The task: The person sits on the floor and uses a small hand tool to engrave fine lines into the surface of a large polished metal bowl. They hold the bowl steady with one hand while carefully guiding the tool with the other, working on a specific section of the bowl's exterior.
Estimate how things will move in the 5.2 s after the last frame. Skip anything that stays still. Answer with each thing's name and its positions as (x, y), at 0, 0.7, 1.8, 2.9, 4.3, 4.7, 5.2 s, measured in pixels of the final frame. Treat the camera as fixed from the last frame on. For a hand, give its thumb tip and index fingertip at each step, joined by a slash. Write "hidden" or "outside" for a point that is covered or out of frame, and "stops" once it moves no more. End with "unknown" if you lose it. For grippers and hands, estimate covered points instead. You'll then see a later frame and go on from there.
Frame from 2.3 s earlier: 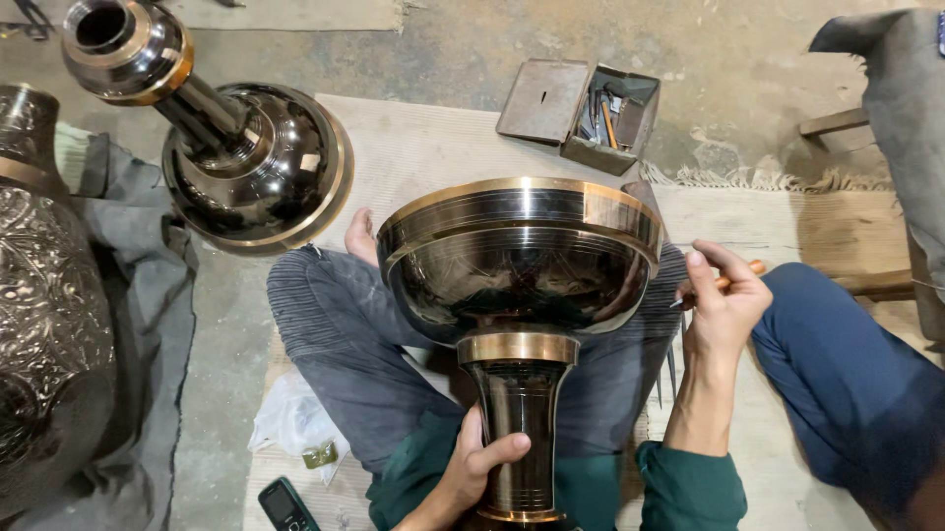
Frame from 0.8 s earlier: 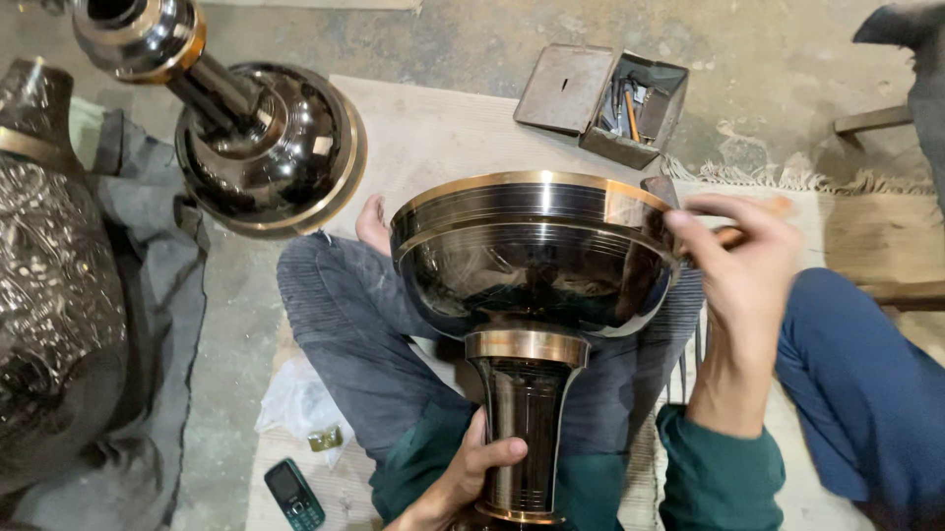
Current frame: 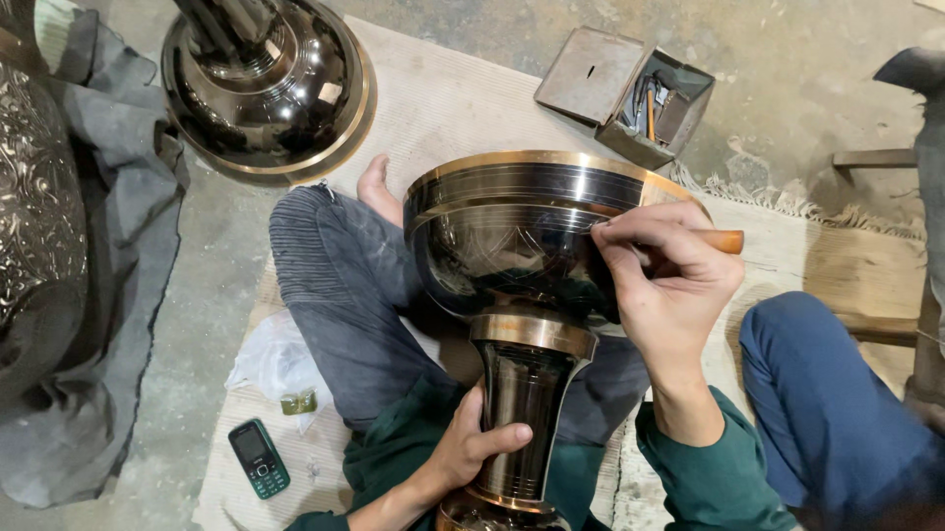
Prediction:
engraving tool with orange wooden handle: (667, 236) (668, 238) (670, 233) (679, 246) (682, 272) (676, 280) (674, 284)
right hand: (607, 237)/(609, 228) (602, 233)/(604, 247) (602, 231)/(606, 251) (624, 261)/(616, 268) (631, 288)/(624, 292) (625, 291)/(623, 297) (625, 296)/(621, 300)

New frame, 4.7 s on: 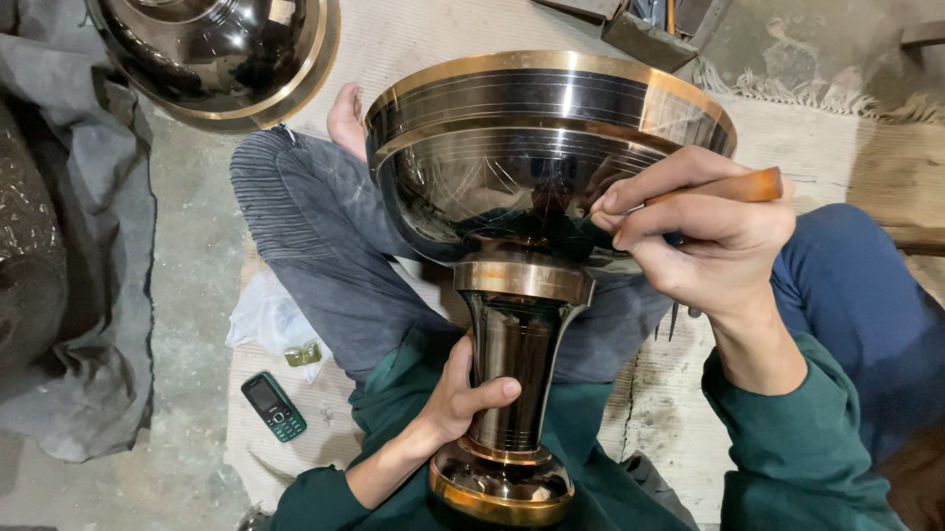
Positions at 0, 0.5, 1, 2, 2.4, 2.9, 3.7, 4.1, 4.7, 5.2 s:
engraving tool with orange wooden handle: (688, 198) (685, 203) (686, 208) (740, 191) (720, 134) (715, 183) (729, 191) (724, 198) (710, 213) (693, 232)
left hand: (509, 388)/(516, 333) (508, 390)/(515, 333) (508, 389)/(515, 337) (512, 386)/(518, 329) (510, 384)/(520, 326) (513, 380)/(538, 334) (513, 383)/(531, 337) stops
right hand: (624, 217)/(620, 225) (625, 224)/(618, 230) (628, 228)/(620, 236) (691, 176)/(717, 189) (658, 127)/(686, 125) (657, 158)/(681, 154) (660, 169)/(683, 171) (661, 172)/(678, 185) (652, 183)/(666, 203) (641, 197)/(651, 221)

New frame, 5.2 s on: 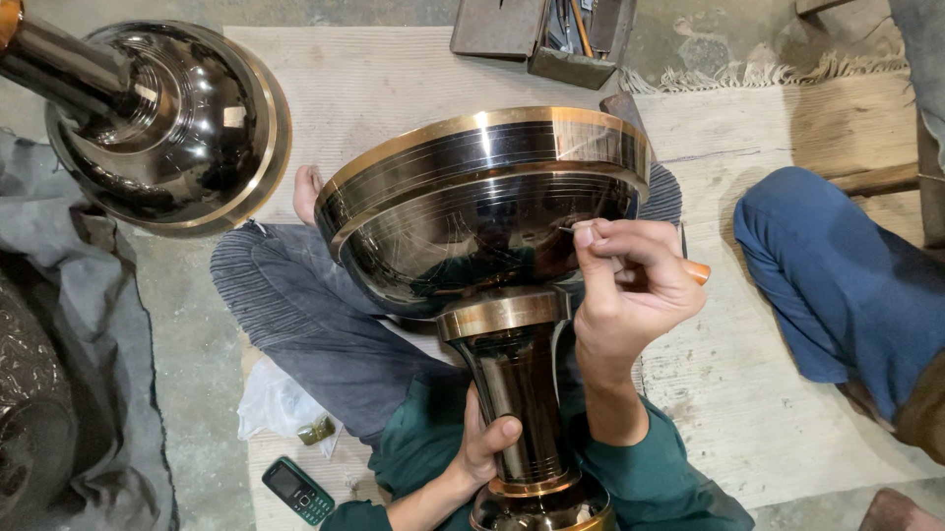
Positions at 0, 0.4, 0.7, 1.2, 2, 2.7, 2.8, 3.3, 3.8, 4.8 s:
engraving tool with orange wooden handle: (635, 251) (634, 258) (629, 263) (619, 271) (617, 277) (606, 282) (605, 282) (597, 289) (619, 224) (609, 210)
right hand: (581, 228)/(595, 248) (583, 233)/(595, 255) (580, 234)/(591, 258) (569, 243)/(578, 270) (572, 245)/(579, 270) (559, 251)/(564, 275) (554, 252)/(561, 274) (545, 260)/(551, 284) (555, 209)/(567, 219) (543, 188)/(557, 202)

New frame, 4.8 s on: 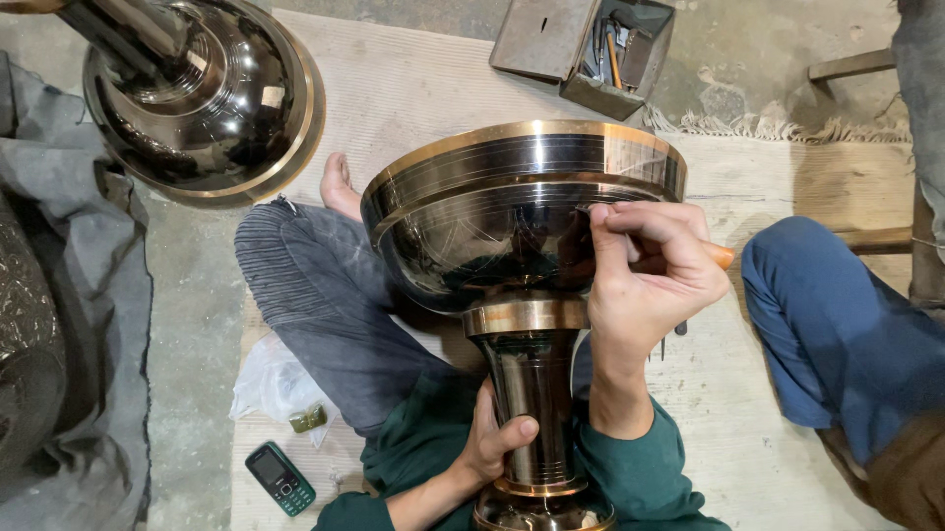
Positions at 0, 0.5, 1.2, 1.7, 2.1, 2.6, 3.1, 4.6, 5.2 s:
engraving tool with orange wooden handle: (657, 233) (654, 240) (645, 251) (639, 260) (633, 263) (624, 270) (626, 264) (670, 177) (673, 172)
right hand: (596, 206)/(609, 220) (593, 210)/(604, 226) (587, 222)/(597, 243) (586, 225)/(593, 250) (577, 229)/(585, 253) (571, 237)/(575, 261) (572, 238)/(578, 254) (601, 195)/(620, 213) (608, 204)/(628, 221)

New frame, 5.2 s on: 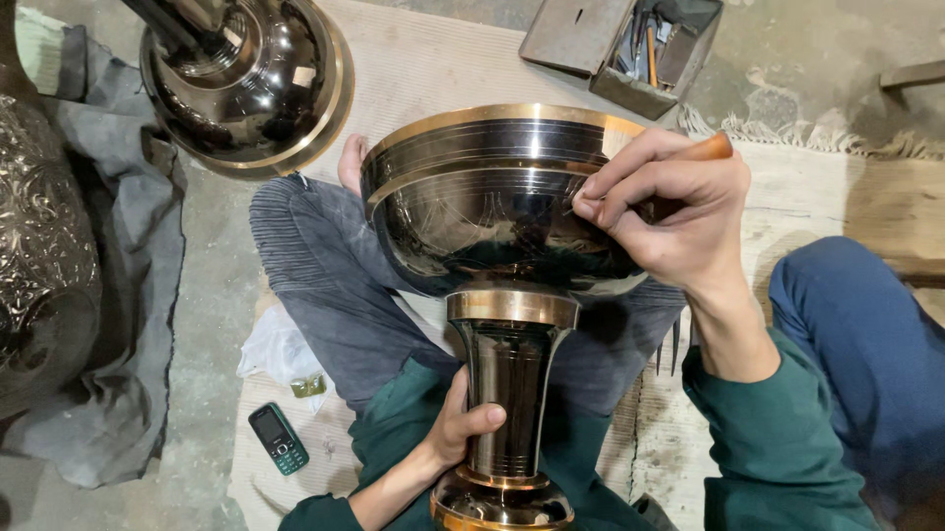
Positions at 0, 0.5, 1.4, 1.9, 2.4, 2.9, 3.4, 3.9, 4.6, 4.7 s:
engraving tool with orange wooden handle: (659, 170) (659, 174) (656, 178) (661, 180) (677, 186) (670, 186) stops
right hand: (590, 199)/(606, 217) (608, 214)/(607, 226) (620, 230)/(617, 237) (615, 218)/(621, 231) (616, 205)/(623, 201) (603, 201)/(613, 198) (598, 197)/(617, 204) (597, 198)/(617, 217) (598, 207)/(613, 229) (601, 210)/(616, 232)

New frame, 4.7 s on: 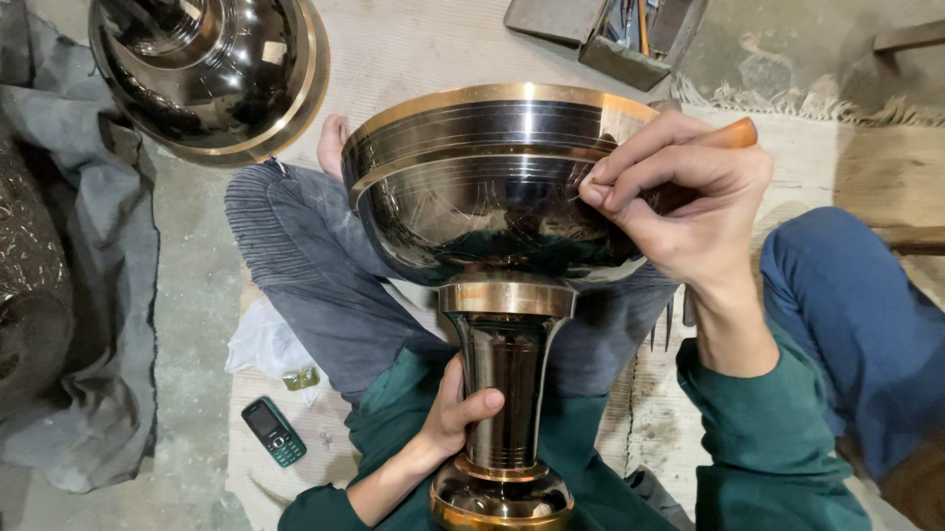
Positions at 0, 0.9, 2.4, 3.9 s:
engraving tool with orange wooden handle: (670, 156) (674, 163) (675, 167) (631, 222)
right hand: (595, 182)/(612, 206) (598, 189)/(609, 207) (621, 214)/(616, 222) (568, 184)/(582, 200)

